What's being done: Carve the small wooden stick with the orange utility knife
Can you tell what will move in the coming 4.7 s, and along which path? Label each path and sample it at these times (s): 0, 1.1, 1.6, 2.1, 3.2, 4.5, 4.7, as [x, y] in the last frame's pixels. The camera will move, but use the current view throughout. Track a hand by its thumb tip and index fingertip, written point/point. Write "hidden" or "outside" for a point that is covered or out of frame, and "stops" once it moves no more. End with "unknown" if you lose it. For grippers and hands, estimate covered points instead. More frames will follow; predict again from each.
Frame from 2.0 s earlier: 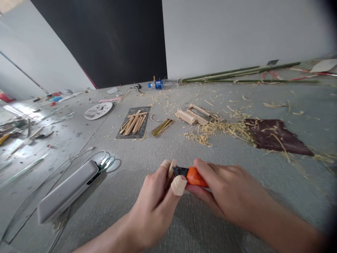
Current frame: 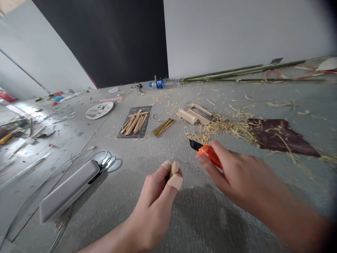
small wooden stick: [174, 169] [171, 167] [173, 174] [173, 175] [174, 174] [176, 162] [175, 163]
orange utility knife: [209, 154] [202, 175] [199, 181] [198, 181] [199, 181] [207, 163] [205, 168]
left hand: [179, 172]/[179, 186] [177, 172]/[176, 183] [185, 179]/[178, 190] [188, 183]/[174, 196] [189, 182]/[176, 194] [178, 166]/[181, 174] [176, 166]/[180, 172]
right hand: [201, 159]/[211, 160] [192, 181]/[204, 181] [191, 188]/[202, 187] [191, 189]/[198, 179] [192, 189]/[197, 179] [198, 168]/[208, 170] [195, 175]/[206, 174]

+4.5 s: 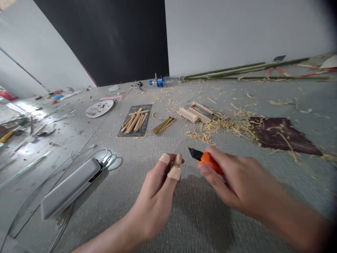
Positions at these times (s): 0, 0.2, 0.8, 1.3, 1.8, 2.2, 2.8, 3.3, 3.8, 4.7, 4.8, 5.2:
small wooden stick: [177, 161] [176, 161] [176, 162] [176, 171] [174, 173] [172, 169] [174, 176] [177, 183] [177, 180] stops
orange utility knife: [209, 162] [207, 167] [204, 171] [203, 175] [201, 177] [210, 158] [201, 179] [204, 187] [202, 180] stops
left hand: [179, 165]/[182, 172] [178, 165]/[181, 170] [181, 165]/[181, 175] [189, 175]/[183, 182] [191, 178]/[173, 190] [188, 170]/[173, 186] [191, 181]/[172, 193] [202, 203]/[176, 201] [201, 184]/[175, 197] [201, 189]/[174, 197] [198, 182]/[174, 195] [199, 183]/[175, 194]
right hand: [199, 167]/[209, 168] [197, 173]/[207, 173] [196, 178]/[204, 175] [194, 180]/[203, 179] [190, 185]/[201, 179] [202, 161]/[211, 164] [194, 181]/[204, 187] [204, 172]/[207, 196] [206, 166]/[213, 192] [204, 170]/[213, 193] [205, 168]/[210, 187] [203, 168]/[211, 191]

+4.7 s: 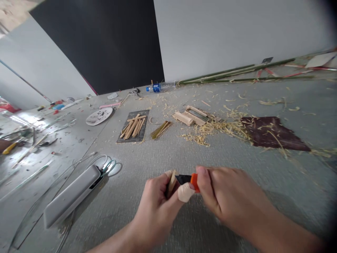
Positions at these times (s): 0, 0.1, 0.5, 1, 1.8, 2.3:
orange utility knife: [195, 182] [193, 179] [194, 180] [194, 182] [194, 181] [197, 175]
right hand: [196, 170]/[207, 193] [198, 168]/[204, 186] [196, 169]/[205, 191] [197, 169]/[204, 190] [197, 170]/[202, 187] [201, 164]/[205, 183]

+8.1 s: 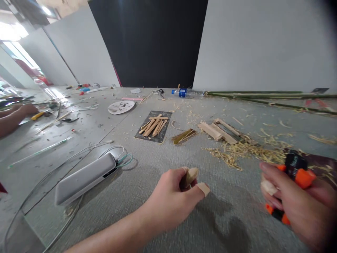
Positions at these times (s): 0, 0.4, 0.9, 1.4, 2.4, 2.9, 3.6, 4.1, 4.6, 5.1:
small wooden stick: [190, 176] [195, 184] [183, 172] [192, 181] [190, 183] [192, 185] [191, 183] [193, 188] [192, 186] [191, 185]
orange utility knife: hidden [278, 181] [268, 177] [243, 198] [210, 185] [212, 187] [209, 185] [210, 186] stops
left hand: [207, 187]/[189, 192] [214, 196]/[191, 200] [196, 182]/[184, 187] [204, 186]/[191, 199] [224, 201]/[189, 197] [223, 202]/[190, 201] [218, 195]/[190, 197] [222, 196]/[191, 203] [219, 195]/[190, 200] [216, 200]/[192, 202]

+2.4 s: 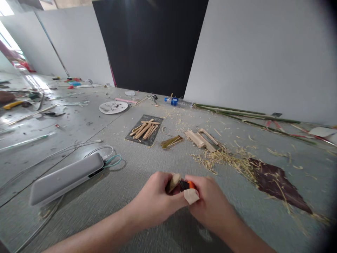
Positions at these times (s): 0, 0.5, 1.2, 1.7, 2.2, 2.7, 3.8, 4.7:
small wooden stick: [173, 183] [174, 185] [174, 183] [175, 187] [174, 185] [174, 185] [184, 198] [176, 187]
orange utility knife: [190, 186] [191, 187] [190, 185] [190, 187] [193, 185] [192, 186] [202, 177] [195, 190]
left hand: [199, 197]/[171, 195] [198, 198]/[172, 199] [195, 193]/[172, 196] [198, 193]/[172, 200] [195, 193]/[172, 197] [193, 197]/[173, 200] [205, 208]/[177, 212] [197, 199]/[175, 201]
right hand: [183, 192]/[190, 198] [180, 188]/[187, 198] [182, 183]/[187, 195] [185, 184]/[187, 194] [183, 183]/[190, 191] [183, 186]/[190, 195] [198, 177]/[197, 183] [182, 180]/[194, 195]

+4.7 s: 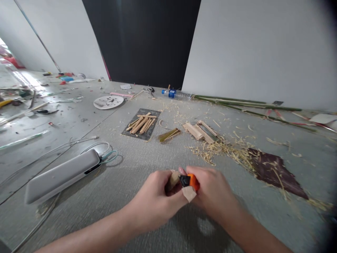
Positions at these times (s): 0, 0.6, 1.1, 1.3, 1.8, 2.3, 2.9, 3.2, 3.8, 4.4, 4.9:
small wooden stick: [173, 180] [173, 184] [171, 182] [170, 180] [172, 186] [176, 193] [173, 183] stops
orange utility knife: [193, 182] [192, 184] [195, 176] [194, 180] [190, 187] [188, 181] [192, 181] [192, 182] [189, 187] [189, 186] [189, 185]
left hand: [194, 192]/[172, 194] [196, 201]/[169, 198] [198, 188]/[169, 197] [198, 192]/[169, 196] [203, 203]/[169, 200] [203, 199]/[173, 210] [192, 190]/[177, 205] [194, 200]/[174, 204] [199, 204]/[177, 202] [202, 197]/[182, 200] [201, 198]/[182, 201]
right hand: [180, 173]/[192, 187] [180, 177]/[190, 190] [186, 172]/[197, 183] [181, 171]/[194, 187] [179, 179]/[191, 191] [186, 178]/[187, 184] [182, 173]/[191, 185] [183, 173]/[193, 187] [185, 184]/[190, 190] [183, 184]/[190, 190] [182, 181]/[189, 189]

